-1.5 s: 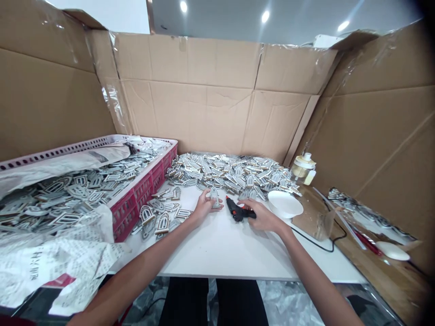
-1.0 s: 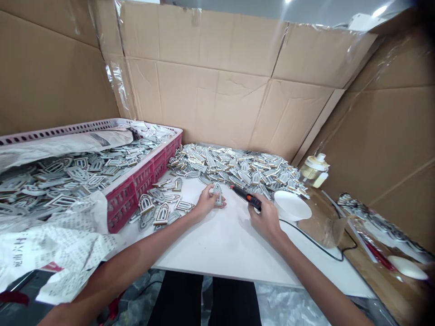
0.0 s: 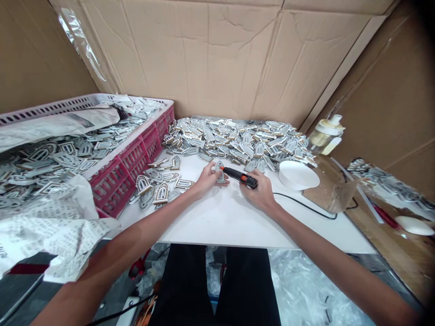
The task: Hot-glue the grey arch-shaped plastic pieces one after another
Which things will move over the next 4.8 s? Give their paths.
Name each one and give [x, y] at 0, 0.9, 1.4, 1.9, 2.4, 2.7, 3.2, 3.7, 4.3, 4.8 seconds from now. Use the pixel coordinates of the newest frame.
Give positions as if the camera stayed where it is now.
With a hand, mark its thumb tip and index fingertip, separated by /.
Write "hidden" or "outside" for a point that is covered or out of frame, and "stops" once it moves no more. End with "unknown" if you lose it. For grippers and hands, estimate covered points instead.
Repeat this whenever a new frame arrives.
grey arch-shaped plastic piece: [220, 173] [220, 173] [220, 172] [222, 174] [217, 168] [217, 168] [218, 167] [219, 167] [219, 166] [213, 160]
left hand: [225, 170]/[221, 168] [227, 170]/[222, 169] [227, 169]/[222, 169] [229, 172]/[225, 170] [222, 166]/[217, 164] [224, 166]/[218, 164] [224, 167]/[220, 164] [225, 167]/[221, 164] [224, 167]/[222, 164] [219, 160]/[215, 156]
right hand: [242, 183]/[243, 184] [243, 182]/[246, 185] [243, 182]/[245, 184] [248, 178]/[249, 176] [244, 186]/[246, 186] stops

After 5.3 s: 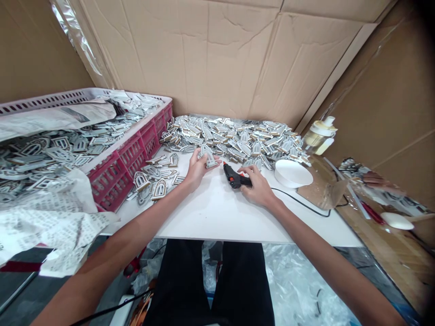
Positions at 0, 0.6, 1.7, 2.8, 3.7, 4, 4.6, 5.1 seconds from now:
grey arch-shaped plastic piece: hidden hidden hidden hidden [226, 193] [221, 192] [217, 156] [221, 165]
left hand: [210, 153]/[206, 152] [205, 150]/[217, 156] [185, 145]/[196, 147] [195, 146]/[203, 147] [235, 200]/[229, 195] [232, 192]/[224, 192] [211, 155]/[213, 159] [221, 162]/[218, 161]
right hand: [244, 187]/[238, 172] [231, 172]/[233, 161] [223, 123]/[234, 117] [227, 154]/[223, 149] [164, 167]/[162, 163] [176, 151]/[179, 152] [220, 163]/[223, 161] [283, 165]/[282, 163]

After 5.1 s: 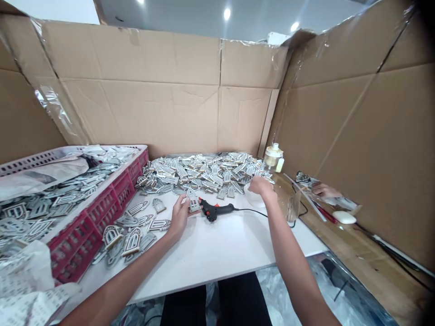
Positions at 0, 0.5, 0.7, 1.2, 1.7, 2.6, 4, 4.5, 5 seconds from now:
black hot glue gun: [213, 211] [213, 211] [213, 211] [213, 211] [213, 211] [213, 211] [214, 191] [207, 202] [208, 201]
grey arch-shaped plastic piece: [193, 201] [191, 202] [190, 202] [192, 202] [195, 206] [196, 210] [187, 202] stops
left hand: [192, 198]/[191, 197] [191, 197]/[191, 197] [189, 196]/[190, 196] [190, 197]/[194, 194] [194, 200]/[199, 194] [195, 201]/[200, 194] [190, 197]/[189, 195] stops

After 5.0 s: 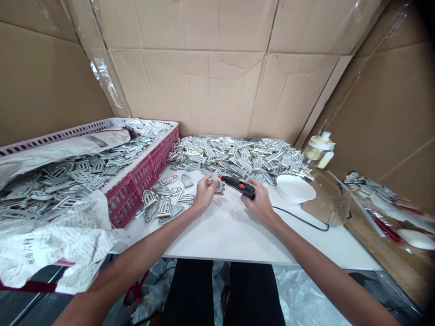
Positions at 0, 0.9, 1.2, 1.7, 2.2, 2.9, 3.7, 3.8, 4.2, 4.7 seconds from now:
black hot glue gun: [239, 186] [238, 186] [236, 188] [245, 181] [238, 189] [238, 189] [238, 189] [237, 189] [235, 192] [232, 194]
grey arch-shaped plastic piece: [217, 183] [218, 182] [217, 182] [216, 179] [214, 176] [215, 176] [215, 177] [215, 177] [214, 171] [208, 170]
left hand: [222, 179]/[221, 177] [223, 178]/[221, 178] [222, 178]/[220, 177] [219, 177]/[217, 176] [217, 175]/[214, 174] [219, 176]/[216, 175] [218, 177]/[216, 176] [218, 177]/[216, 175] [216, 175]/[217, 170] [208, 170]/[206, 168]
right hand: [246, 196]/[244, 193] [245, 196]/[245, 196] [243, 196]/[240, 192] [249, 192]/[247, 190] [245, 200]/[243, 197] [245, 198]/[246, 198] [244, 199]/[246, 199] [243, 199]/[245, 199] [242, 201]/[240, 201] [241, 201]/[237, 190]

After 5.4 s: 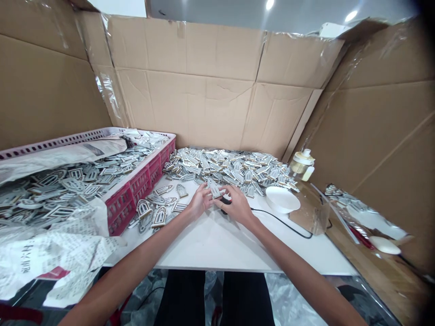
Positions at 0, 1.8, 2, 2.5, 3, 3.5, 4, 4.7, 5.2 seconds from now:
grey arch-shaped plastic piece: hidden [203, 194] [205, 192] [210, 185] [211, 187] [212, 189] [213, 191] stops
left hand: [214, 190]/[210, 183] [201, 184]/[205, 184] [202, 187]/[204, 185] [204, 180]/[210, 183] [207, 182]/[213, 186] [210, 183]/[214, 187] [212, 184]/[218, 187] [212, 184]/[217, 186] [215, 186]/[216, 186]

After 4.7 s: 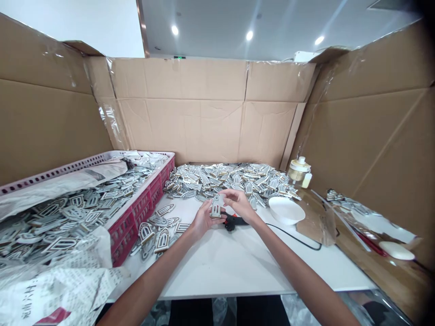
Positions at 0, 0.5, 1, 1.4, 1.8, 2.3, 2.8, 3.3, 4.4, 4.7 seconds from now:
right hand: [224, 200]/[219, 196] [226, 206]/[220, 202] [225, 208]/[218, 197] [224, 206]/[223, 198] [224, 206]/[222, 204] [222, 206]/[220, 207] unknown

